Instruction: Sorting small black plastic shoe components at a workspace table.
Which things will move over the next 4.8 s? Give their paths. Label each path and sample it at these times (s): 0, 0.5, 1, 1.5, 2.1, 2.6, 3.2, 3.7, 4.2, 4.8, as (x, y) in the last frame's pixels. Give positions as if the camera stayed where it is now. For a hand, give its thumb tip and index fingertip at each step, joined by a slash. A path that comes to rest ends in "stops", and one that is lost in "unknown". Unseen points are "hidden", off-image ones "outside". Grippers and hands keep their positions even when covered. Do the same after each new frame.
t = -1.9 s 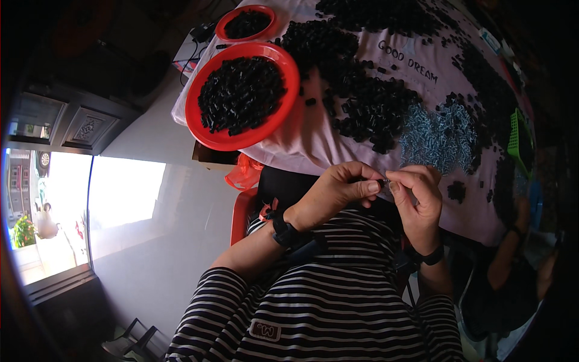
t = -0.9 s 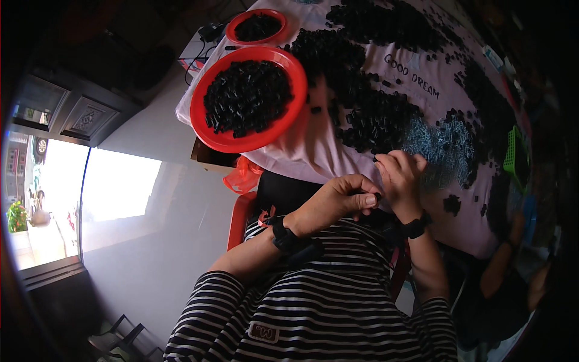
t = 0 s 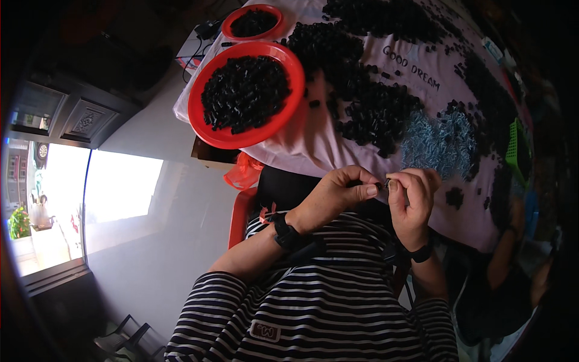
small black plastic piece: (378, 186) (378, 186) (378, 187) (378, 188) hidden hidden hidden hidden hidden (359, 180)
left hand: (375, 189)/(377, 187) (377, 189)/(377, 187) (375, 188)/(376, 189) (373, 186)/(375, 190) (377, 194)/(369, 206) (377, 188)/(376, 195) (378, 193)/(371, 206) (366, 175)/(373, 178) (356, 165)/(370, 187) (350, 157)/(370, 183)
right hand: (392, 180)/(392, 176) (386, 182)/(386, 177) (383, 189)/(385, 179) (372, 199)/(381, 182) (374, 201)/(381, 194) (373, 200)/(383, 184) (375, 204)/(382, 199) (410, 143)/(412, 137) (421, 145)/(423, 153) (421, 150)/(422, 147)

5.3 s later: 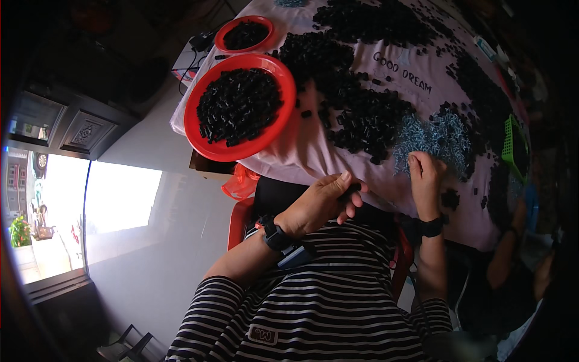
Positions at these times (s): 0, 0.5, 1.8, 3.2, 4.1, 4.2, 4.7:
small metal wire springs: (409, 159) (394, 169) (391, 177) hidden (391, 182) stops
left hand: (346, 172)/(364, 188) (269, 126)/(266, 106) (381, 183)/(376, 180) (379, 184)/(371, 180) (384, 184)/(376, 185) (387, 182)/(379, 184) (381, 191)/(380, 185)
right hand: (411, 157)/(411, 157) (395, 169)/(395, 167) (388, 180)/(386, 184) (382, 188)/(381, 187) (388, 187)/(388, 189) (391, 184)/(390, 188) (392, 185)/(390, 185)

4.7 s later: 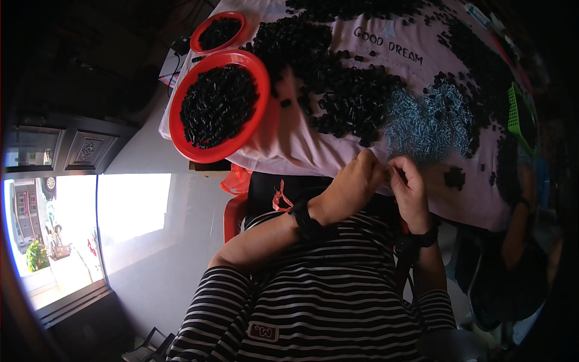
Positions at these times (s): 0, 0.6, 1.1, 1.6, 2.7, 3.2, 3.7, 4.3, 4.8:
small metal wire springs: (387, 168) (387, 167) (382, 166) hidden (409, 163) (403, 164) (388, 164) (367, 171) hidden
left hand: (376, 175)/(375, 169) (380, 177)/(377, 168) (376, 173)/(374, 163) (382, 171)/(376, 166) (358, 151)/(356, 142) (361, 152)/(364, 142) (367, 174)/(371, 168) (362, 181)/(365, 169) (356, 177)/(357, 169)
right hand: (387, 169)/(386, 168) (389, 166)/(386, 172) (383, 168)/(382, 166) (384, 172)/(387, 170) (410, 163)/(409, 160) (404, 163)/(403, 161) (393, 164)/(391, 160) (372, 173)/(369, 165) (365, 180)/(352, 164)

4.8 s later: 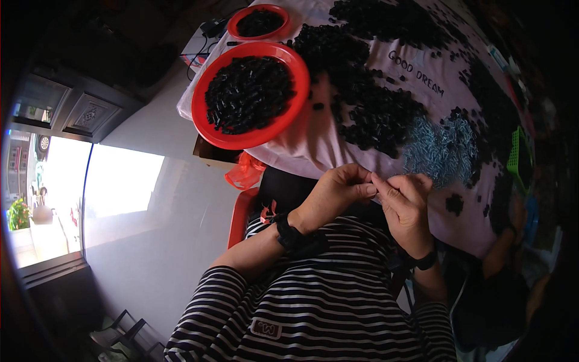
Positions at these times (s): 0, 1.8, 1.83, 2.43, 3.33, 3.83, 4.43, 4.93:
small black plastic piece: hidden hidden hidden hidden hidden (352, 128) (312, 112) (312, 112)
left hand: (374, 189)/(374, 182) (363, 196)/(364, 189) (363, 195)/(363, 189) (359, 192)/(359, 186) (356, 187)/(356, 178) (358, 191)/(359, 182) stops
right hand: (383, 192)/(376, 176) (354, 151)/(355, 137) (353, 153)/(355, 137) (348, 151)/(353, 143) (351, 154)/(349, 144) (355, 134)/(355, 125) (377, 144)/(372, 136) (358, 142)/(360, 130)

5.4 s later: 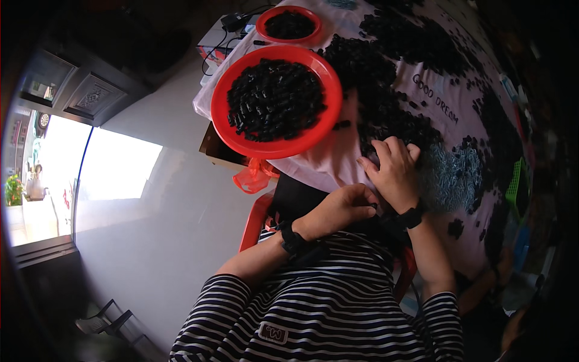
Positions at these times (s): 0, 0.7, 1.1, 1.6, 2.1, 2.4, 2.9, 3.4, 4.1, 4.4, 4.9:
right hand: (367, 159)/(375, 143) (383, 162)/(386, 156) (382, 136)/(383, 130) (378, 136)/(381, 131) (389, 139)/(388, 134) (391, 142)/(388, 138) (386, 147)/(384, 143) (374, 135)/(375, 134) (400, 153)/(392, 143) (383, 156)/(381, 149) (385, 150)/(384, 144)

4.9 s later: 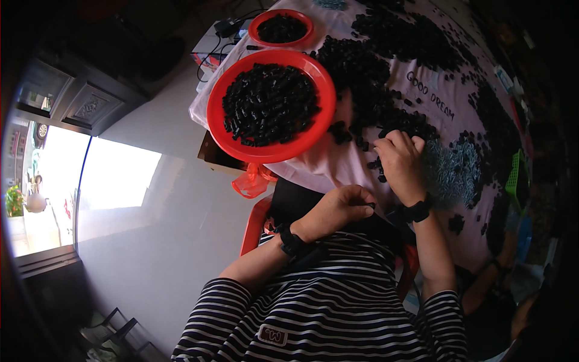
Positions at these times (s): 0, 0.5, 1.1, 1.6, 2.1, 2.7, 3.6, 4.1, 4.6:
small black plastic piece: (372, 205) (377, 204) (382, 212) (388, 214) hidden hidden (375, 200) hidden hidden
small black plastic piece: hidden (390, 200) (388, 210) (391, 214) hidden hidden hidden hidden hidden
left hand: (371, 211)/(373, 205) (375, 212)/(380, 201) (382, 220)/(381, 210) (384, 216)/(385, 216) (388, 213)/(387, 216) (380, 213)/(381, 217) (373, 186)/(381, 204) (380, 149)/(367, 142) (372, 147)/(366, 139)
right hand: (380, 148)/(379, 143) (393, 203)/(392, 192) (392, 212)/(391, 201) (384, 226)/(391, 203) (384, 222)/(394, 204) (383, 225)/(393, 201) (405, 194)/(406, 190) (399, 193)/(402, 189) (399, 195)/(401, 188)

